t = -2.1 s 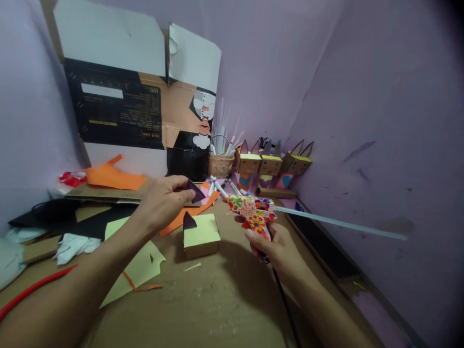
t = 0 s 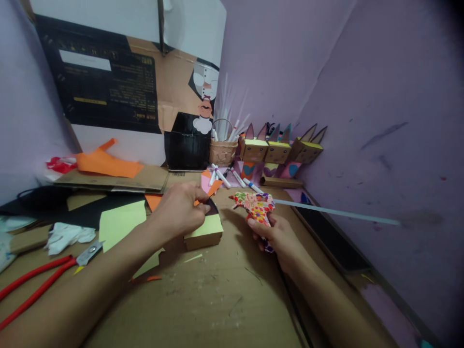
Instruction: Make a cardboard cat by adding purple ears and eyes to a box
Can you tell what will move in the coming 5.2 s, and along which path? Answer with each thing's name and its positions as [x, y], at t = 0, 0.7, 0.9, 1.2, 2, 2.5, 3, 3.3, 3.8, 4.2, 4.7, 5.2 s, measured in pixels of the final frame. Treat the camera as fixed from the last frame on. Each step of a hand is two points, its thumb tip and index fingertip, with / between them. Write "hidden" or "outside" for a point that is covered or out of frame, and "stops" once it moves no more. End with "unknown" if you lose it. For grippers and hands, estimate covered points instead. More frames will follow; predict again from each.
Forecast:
floral hot glue gun: [258, 208] [240, 212] [236, 210] [231, 202] stops
left hand: [207, 206]/[210, 212] [204, 206]/[206, 214] [206, 206]/[209, 213] [206, 205]/[208, 212] [185, 216]/[191, 209] [184, 216]/[190, 218] [184, 216]/[188, 222] [184, 216]/[187, 222] [168, 209]/[177, 195] [161, 203]/[164, 200] [184, 217]/[187, 212] [185, 215]/[189, 217]
right hand: [245, 219]/[249, 221] [238, 214]/[255, 229] [240, 211]/[248, 222] [243, 205]/[243, 210] [217, 207]/[210, 203] [210, 210]/[208, 209] [210, 213]/[207, 210] [210, 211]/[207, 211] [229, 201]/[225, 194] [230, 206]/[227, 204] [210, 211]/[207, 206] [211, 212]/[207, 212]

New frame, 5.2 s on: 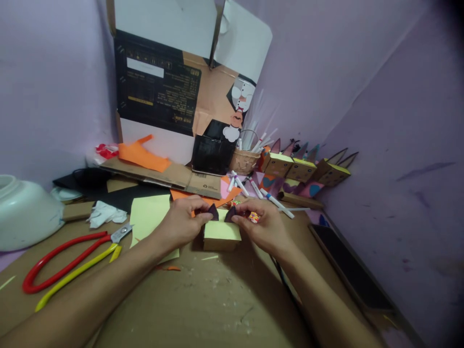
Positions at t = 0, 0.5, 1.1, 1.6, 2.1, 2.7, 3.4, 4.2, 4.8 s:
left hand: [210, 214]/[213, 217] [210, 214]/[213, 220] [210, 214]/[212, 220] [221, 211]/[221, 199] [233, 208]/[234, 212] [235, 211]/[235, 217] [235, 214]/[235, 208] [207, 221]/[209, 222] [206, 221]/[207, 224]
right hand: [234, 216]/[230, 215] [234, 217]/[231, 217] [233, 217]/[229, 212] [233, 241]/[236, 200] [224, 247]/[236, 198] [225, 247]/[235, 199] [225, 248]/[230, 207] [234, 216]/[231, 219] [234, 217]/[231, 221]

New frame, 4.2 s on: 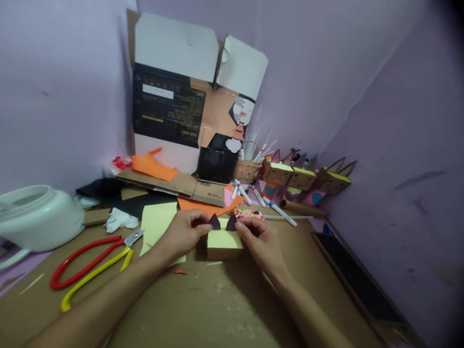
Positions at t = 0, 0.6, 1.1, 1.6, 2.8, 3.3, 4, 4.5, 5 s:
floral hot glue gun: [250, 215] [250, 215] [250, 215] [250, 215] [250, 215] [250, 215] [258, 219] [288, 222] [274, 245]
left hand: [211, 227]/[213, 228] [211, 227]/[212, 230] [209, 228]/[212, 230] [209, 228]/[212, 231] [209, 228]/[212, 233] [210, 226]/[211, 215] [229, 221]/[230, 226] stops
right hand: [237, 223]/[234, 225] [237, 223]/[234, 228] [238, 229]/[236, 229] [239, 230]/[236, 232] [234, 228]/[231, 230] [247, 219]/[244, 215] [255, 227]/[260, 230] [282, 233]/[274, 231] [267, 260]/[264, 248]

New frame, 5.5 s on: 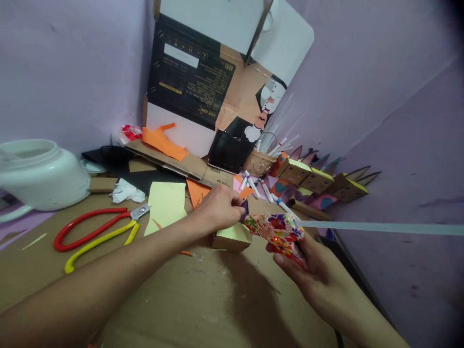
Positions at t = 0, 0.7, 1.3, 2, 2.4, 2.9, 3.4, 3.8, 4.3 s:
floral hot glue gun: [279, 234] [274, 228] [274, 228] [280, 229] [290, 218] [261, 214] stops
purple triangular ear: [244, 208] [244, 207] [244, 207] [244, 210] [243, 211] [244, 215] stops
left hand: [240, 211]/[240, 216] [241, 210]/[240, 215] [241, 210]/[240, 215] [239, 210]/[239, 216] [240, 210]/[239, 216] [244, 212]/[244, 217] [248, 212]/[248, 216] [249, 214]/[251, 217] [255, 217]/[253, 186]
right hand: [274, 250]/[268, 235] [272, 245]/[267, 239] [272, 246]/[269, 243] [278, 248]/[272, 240] [283, 226]/[279, 228] [267, 221]/[267, 230] [251, 248]/[256, 203] [239, 249]/[258, 202] [246, 248]/[255, 205]

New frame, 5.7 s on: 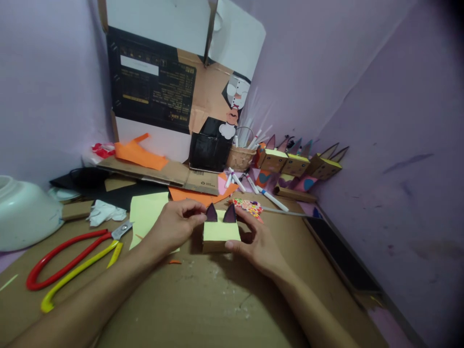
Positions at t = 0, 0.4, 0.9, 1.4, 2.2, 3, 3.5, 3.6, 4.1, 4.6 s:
left hand: [205, 218]/[209, 218] [206, 217]/[209, 224] [208, 217]/[209, 223] [215, 248]/[212, 210] stops
right hand: [224, 243]/[230, 206] [224, 242]/[229, 207] [225, 242]/[229, 207] [238, 226]/[237, 202] [233, 219]/[228, 218] [233, 219]/[230, 218] [239, 217]/[236, 210] [233, 219]/[231, 215] [231, 217]/[231, 219] [231, 217]/[231, 220]

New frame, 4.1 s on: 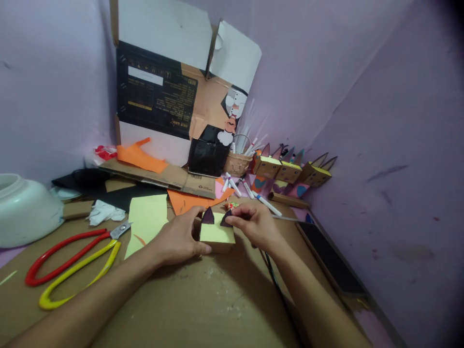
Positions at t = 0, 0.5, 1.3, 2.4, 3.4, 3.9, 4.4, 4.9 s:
purple triangular ear: [226, 219] [226, 220] [228, 220] [227, 220] [228, 225] [222, 234] [223, 236] [231, 218]
small cardboard box with yellow top: [218, 237] [217, 237] [216, 239] [216, 239] [215, 239] [217, 250] [218, 254] [217, 234]
left hand: [210, 249]/[209, 216] [211, 248]/[209, 215] [207, 220]/[204, 208] [211, 220]/[210, 225] [223, 224]/[225, 216] [219, 234]/[224, 238] [224, 235]/[227, 247] [217, 214]/[218, 187]
right hand: [226, 219]/[226, 221] [226, 220]/[226, 222] [238, 225]/[234, 212] [226, 224]/[223, 229] [210, 260]/[229, 203] [216, 268]/[220, 210] [215, 271]/[222, 206] [215, 254]/[229, 205]

